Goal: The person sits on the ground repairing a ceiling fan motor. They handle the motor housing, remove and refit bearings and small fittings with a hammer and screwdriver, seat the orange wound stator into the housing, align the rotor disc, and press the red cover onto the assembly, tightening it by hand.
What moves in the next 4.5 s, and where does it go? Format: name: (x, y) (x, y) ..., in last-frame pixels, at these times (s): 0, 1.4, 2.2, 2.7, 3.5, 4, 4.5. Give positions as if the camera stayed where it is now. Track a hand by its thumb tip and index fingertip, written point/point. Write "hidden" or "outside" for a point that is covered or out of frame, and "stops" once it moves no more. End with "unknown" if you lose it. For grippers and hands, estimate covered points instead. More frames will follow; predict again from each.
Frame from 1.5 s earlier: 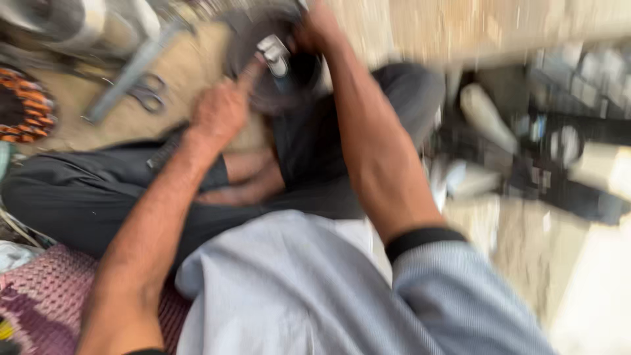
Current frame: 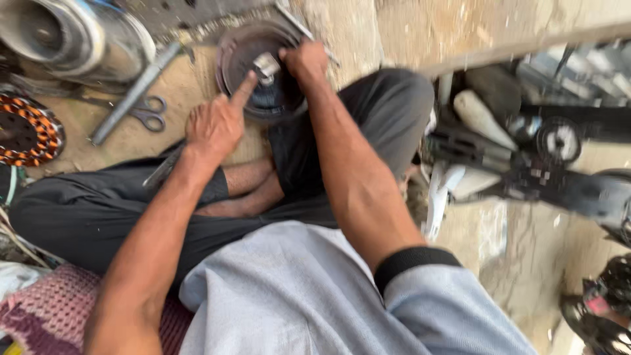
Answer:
claw hammer with rebar handle: (244, 89) (233, 74) (224, 78) (226, 70) (223, 61) (236, 63) (247, 73)
dark round motor housing: (262, 71) (255, 63) stops
left hand: (234, 112)/(255, 76) (232, 95)/(241, 58) (223, 96)/(232, 58) (226, 88)/(232, 49) (230, 84)/(225, 48) (230, 94)/(238, 51) (233, 101)/(250, 61)
right hand: (274, 49)/(297, 39) (270, 41)/(291, 40) (269, 46)/(296, 41) (268, 42)/(299, 39) (266, 44)/(299, 39) (270, 58)/(303, 59) (270, 53)/(301, 49)

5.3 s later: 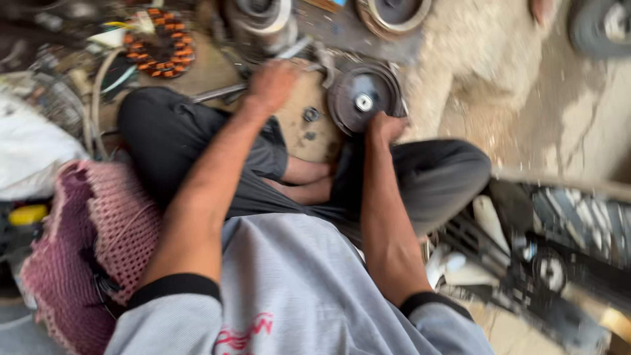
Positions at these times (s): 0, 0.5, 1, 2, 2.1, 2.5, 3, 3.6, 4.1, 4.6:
claw hammer with rebar handle: (258, 83) (283, 82) stops
dark round motor housing: (365, 101) (370, 98) (370, 103) (387, 109) stops
orange wound stator: (160, 43) (160, 43) (168, 50) (439, 98) (425, 100) (412, 101) (403, 105) (403, 115) stops
left hand: (299, 66)/(300, 62) (159, 63)/(157, 64) (158, 49)/(150, 54) (372, 90)/(378, 83) (369, 98)/(372, 91) (365, 105)/(368, 98) (360, 97)/(358, 99) (356, 107)/(361, 95) unknown
right hand: (385, 109)/(400, 102) (367, 104)/(369, 100) (355, 111)/(360, 112) (418, 93)/(442, 63) (400, 99)/(427, 67) (380, 99)/(400, 80) (373, 104)/(392, 84) (372, 96)/(369, 99) unknown

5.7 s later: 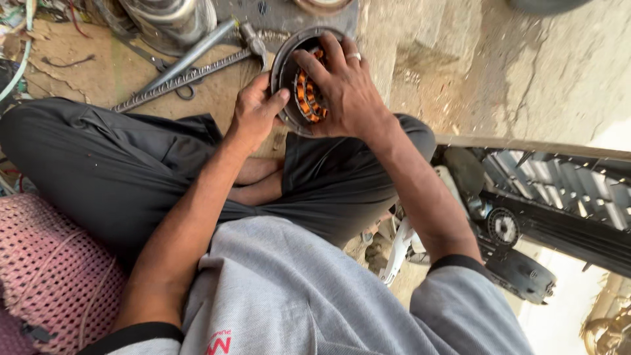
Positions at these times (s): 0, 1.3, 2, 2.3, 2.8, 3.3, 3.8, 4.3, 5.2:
claw hammer with rebar handle: (202, 73) (222, 57) (296, 142) (296, 147) (284, 140) (286, 222) (310, 158) (294, 143) (201, 119)
dark round motor housing: (308, 81) (357, 112) (350, 114) (345, 110) (343, 119) (350, 112) (351, 109) (352, 117) (381, 115)
orange wound stator: (315, 85) (353, 124) (331, 112) (322, 113) (323, 120) (329, 119) (331, 114) (339, 118) (346, 148)
left hand: (284, 93)/(286, 78) (225, 61)/(224, 48) (281, 159)/(304, 131) (264, 165)/(289, 139) (273, 167)/(287, 141) (274, 190)/(295, 167) (275, 171)/(297, 147) (259, 161)/(275, 134) (184, 138)/(184, 111)
right hand: (308, 130)/(298, 51) (361, 98)/(311, 77) (327, 94)/(287, 74) (338, 95)/(300, 75) (339, 96)/(300, 77) (344, 101)/(305, 82) (349, 96)/(310, 76) (353, 102)/(316, 82) (344, 127)/(299, 116)

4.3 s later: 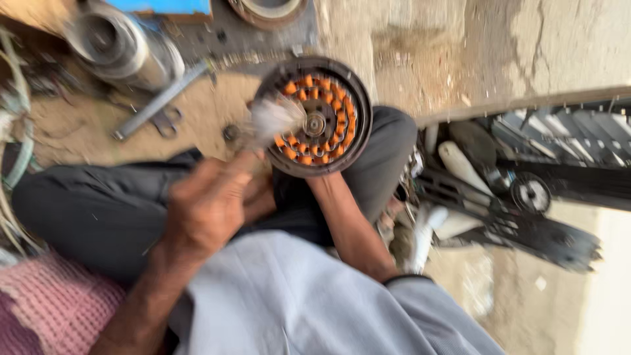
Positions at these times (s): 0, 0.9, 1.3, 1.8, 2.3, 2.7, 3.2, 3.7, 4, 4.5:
claw hammer with rebar handle: (246, 156) (177, 155) (234, 239) (265, 228) (263, 148) (232, 155) (256, 147) (166, 165) stops
dark round motor housing: (312, 116) (313, 132) (308, 126) (308, 118) (308, 122) (308, 117) (307, 112) (288, 122) (286, 123) (292, 125)
orange wound stator: (313, 119) (320, 148) (309, 136) (307, 123) (305, 121) (302, 117) (303, 112) (275, 125) (272, 130) (280, 132)
left hand: (236, 178)/(241, 151) (175, 172)/(169, 147) (202, 218)/(207, 188) (253, 186)/(264, 160) (255, 175)/(265, 146) (246, 167)/(256, 140) (247, 166)/(258, 135) (176, 163)/(177, 141) (277, 167)/(240, 103) (269, 137)/(272, 164)
right hand: (323, 100)/(280, 90) (314, 127)/(265, 127) (312, 118)/(268, 111) (315, 113)/(275, 103) (316, 110)/(280, 98) (312, 107)/(280, 94) (313, 109)/(282, 96) (301, 113)/(271, 104) (297, 117)/(276, 100) (285, 128)/(273, 99)

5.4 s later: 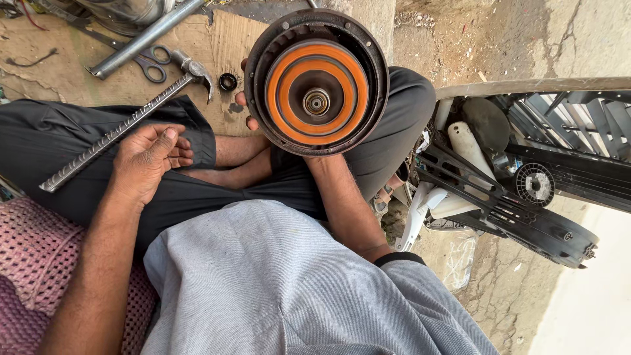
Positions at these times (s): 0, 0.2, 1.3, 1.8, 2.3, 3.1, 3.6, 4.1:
dark round motor housing: (317, 83) (316, 83) outside (427, 7) (417, 10) (416, 10) (423, 11) (419, 16)
orange wound stator: (317, 95) (314, 96) outside (409, 2) (399, 4) (400, 5) (409, 5) (409, 7)
cream and red motor cover: hidden hidden outside (277, 54) (275, 52) (263, 6) outside outside
metal rotor ring: hidden hidden outside (279, 57) (274, 53) hidden hidden outside
left hand: (171, 132)/(181, 132) (172, 133)/(181, 132) outside (252, 63)/(223, 35) (233, 38)/(237, 32) outside unknown
right hand: (330, 84)/(265, 58) (331, 86)/(272, 56) outside outside (438, 5)/outside outside outside outside

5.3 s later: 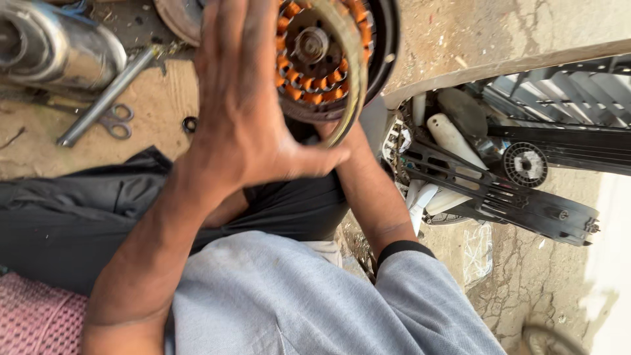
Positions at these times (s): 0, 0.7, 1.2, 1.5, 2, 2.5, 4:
dark round motor housing: (330, 47) (325, 52) (332, 56) (349, 38) (358, 28) (300, 36) (229, 42)
orange wound stator: (315, 45) (323, 56) (338, 60) (352, 37) (355, 27) (287, 35) (220, 37)
cream and red motor cover: (182, 15) (182, 15) (182, 15) outside (152, 8) (139, 59) (148, 147)
metal rotor ring: (311, 64) (327, 49) (337, 58) (351, 37) (356, 28) (292, 35) (222, 39)
left hand: (326, 149)/(262, 4) (344, 118)/outside (208, 46)/outside (231, 47)/(224, 15) outside (124, 35)/(162, 9) (113, 137)/(157, 106)
right hand: (336, 38)/(305, 21) (345, 57)/(317, 37) (333, 28)/(274, 12) (351, 7)/outside (372, 1)/outside (320, 15)/(258, 16) (257, 28)/(258, 16)

